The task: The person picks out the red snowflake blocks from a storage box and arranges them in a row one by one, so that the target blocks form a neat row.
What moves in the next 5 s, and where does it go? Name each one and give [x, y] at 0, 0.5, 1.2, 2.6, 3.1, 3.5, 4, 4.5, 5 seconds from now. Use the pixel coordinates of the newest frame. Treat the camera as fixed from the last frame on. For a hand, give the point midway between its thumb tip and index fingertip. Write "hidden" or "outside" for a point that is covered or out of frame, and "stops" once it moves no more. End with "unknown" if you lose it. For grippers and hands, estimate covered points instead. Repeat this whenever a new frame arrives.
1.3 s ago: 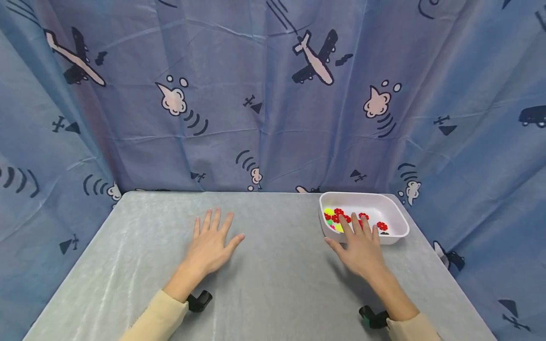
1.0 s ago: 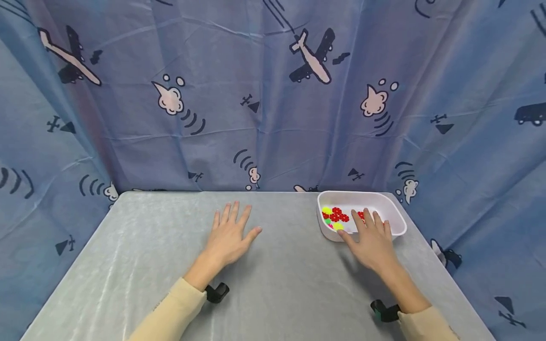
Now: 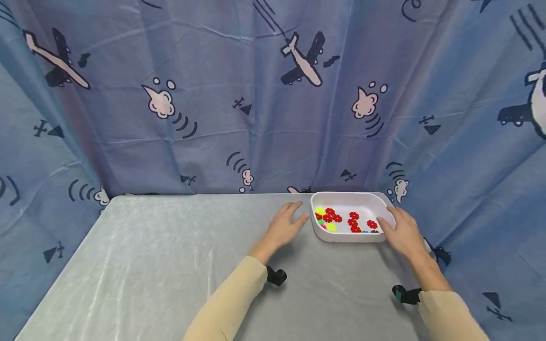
white plastic storage box: [353, 216] [354, 216] [353, 216] [290, 217] [261, 221] [241, 230] [229, 240] [226, 247] [226, 248]
red snowflake block: [356, 229] [356, 229] [356, 229] [296, 230] [268, 234] [252, 244] [241, 254] [236, 262] [236, 262]
red snowflake block: [352, 223] [352, 223] [352, 223] [296, 222] [267, 226] [251, 235] [241, 246] [236, 252] [236, 252]
red snowflake block: [354, 216] [354, 216] [354, 216] [299, 214] [272, 217] [256, 226] [246, 236] [242, 243] [242, 243]
red snowflake block: [372, 224] [372, 224] [372, 224] [316, 223] [289, 227] [273, 235] [263, 245] [259, 253] [259, 253]
left hand: [314, 207] [331, 213] [331, 214] [266, 217] [233, 221] [213, 231] [200, 242] [197, 247] [197, 248]
right hand: [392, 212] [393, 218] [393, 220] [335, 220] [308, 226] [291, 232] [280, 236] [278, 238] [284, 228]

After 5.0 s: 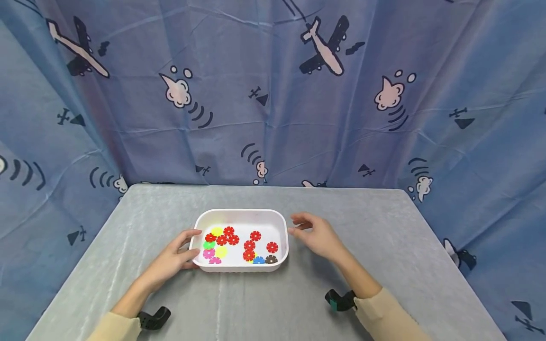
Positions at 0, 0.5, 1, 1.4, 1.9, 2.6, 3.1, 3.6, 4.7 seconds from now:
red snowflake block: [249, 256] [249, 256] [249, 256] [249, 255] [248, 256] [246, 257] [246, 249] [254, 235] [294, 217]
right hand: [298, 224] [273, 228] [256, 240] [254, 253] [256, 257] [255, 255] [255, 248] [265, 235] [305, 214]

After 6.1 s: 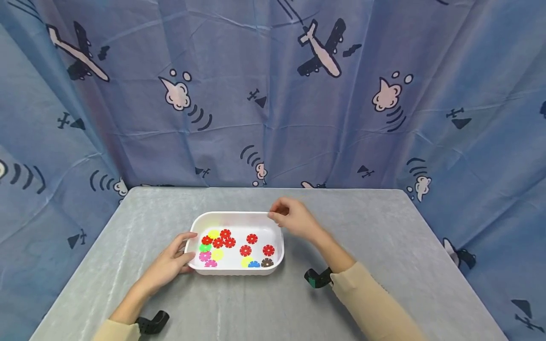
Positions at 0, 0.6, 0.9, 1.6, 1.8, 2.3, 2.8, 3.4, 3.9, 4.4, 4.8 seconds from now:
red snowflake block: [246, 251] [246, 251] [246, 251] [243, 251] [242, 251] [241, 247] [250, 232] [284, 218] [306, 213] [304, 218] [304, 219]
right hand: [279, 214] [258, 238] [254, 245] [250, 252] [250, 252] [247, 246] [258, 233] [292, 218] [313, 211] [312, 217] [314, 216]

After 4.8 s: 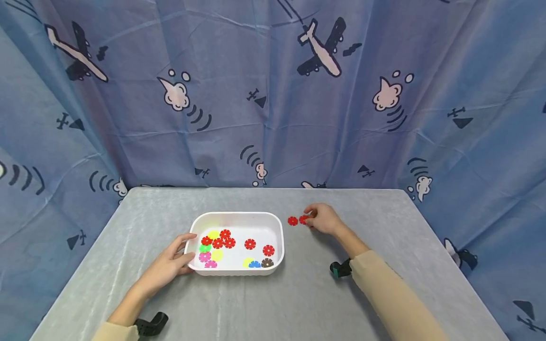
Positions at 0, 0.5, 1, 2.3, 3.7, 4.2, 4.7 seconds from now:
red snowflake block: [250, 244] [250, 244] [250, 244] [244, 247] [248, 238] [275, 223] [302, 216]
right hand: [314, 217] [306, 210] [275, 221] [252, 245] [258, 236] [285, 223] [311, 215]

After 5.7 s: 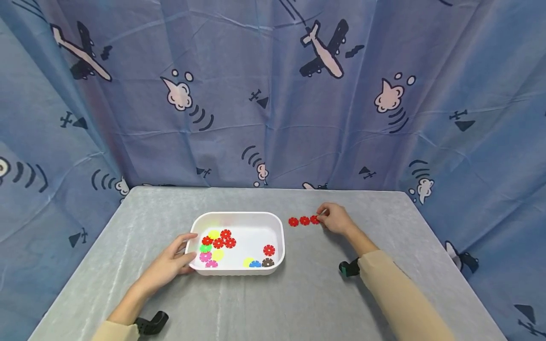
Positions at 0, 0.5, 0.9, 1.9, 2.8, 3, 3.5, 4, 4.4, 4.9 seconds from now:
red snowflake block: [269, 250] [269, 250] [269, 250] [269, 250] hidden hidden [255, 251] [248, 249] [248, 249] [243, 249]
right hand: [326, 214] [319, 207] [305, 207] [258, 239] [253, 241] [252, 241] [246, 240] [251, 241] [253, 247] [251, 250]

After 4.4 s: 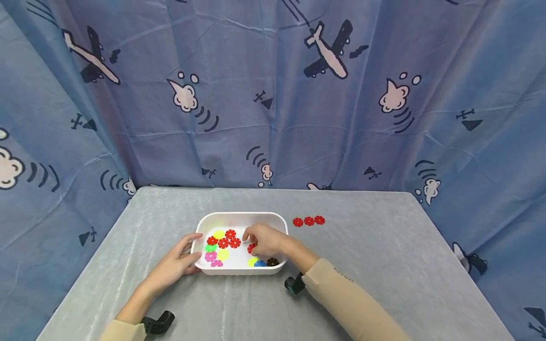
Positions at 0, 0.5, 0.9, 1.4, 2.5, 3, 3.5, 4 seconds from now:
red snowflake block: [253, 249] [248, 249] [246, 247] [254, 235] [317, 207] [330, 215] [330, 220] [330, 220]
right hand: [257, 247] [255, 250] [255, 243] [266, 231] [328, 204] [342, 210] [342, 215] [332, 203]

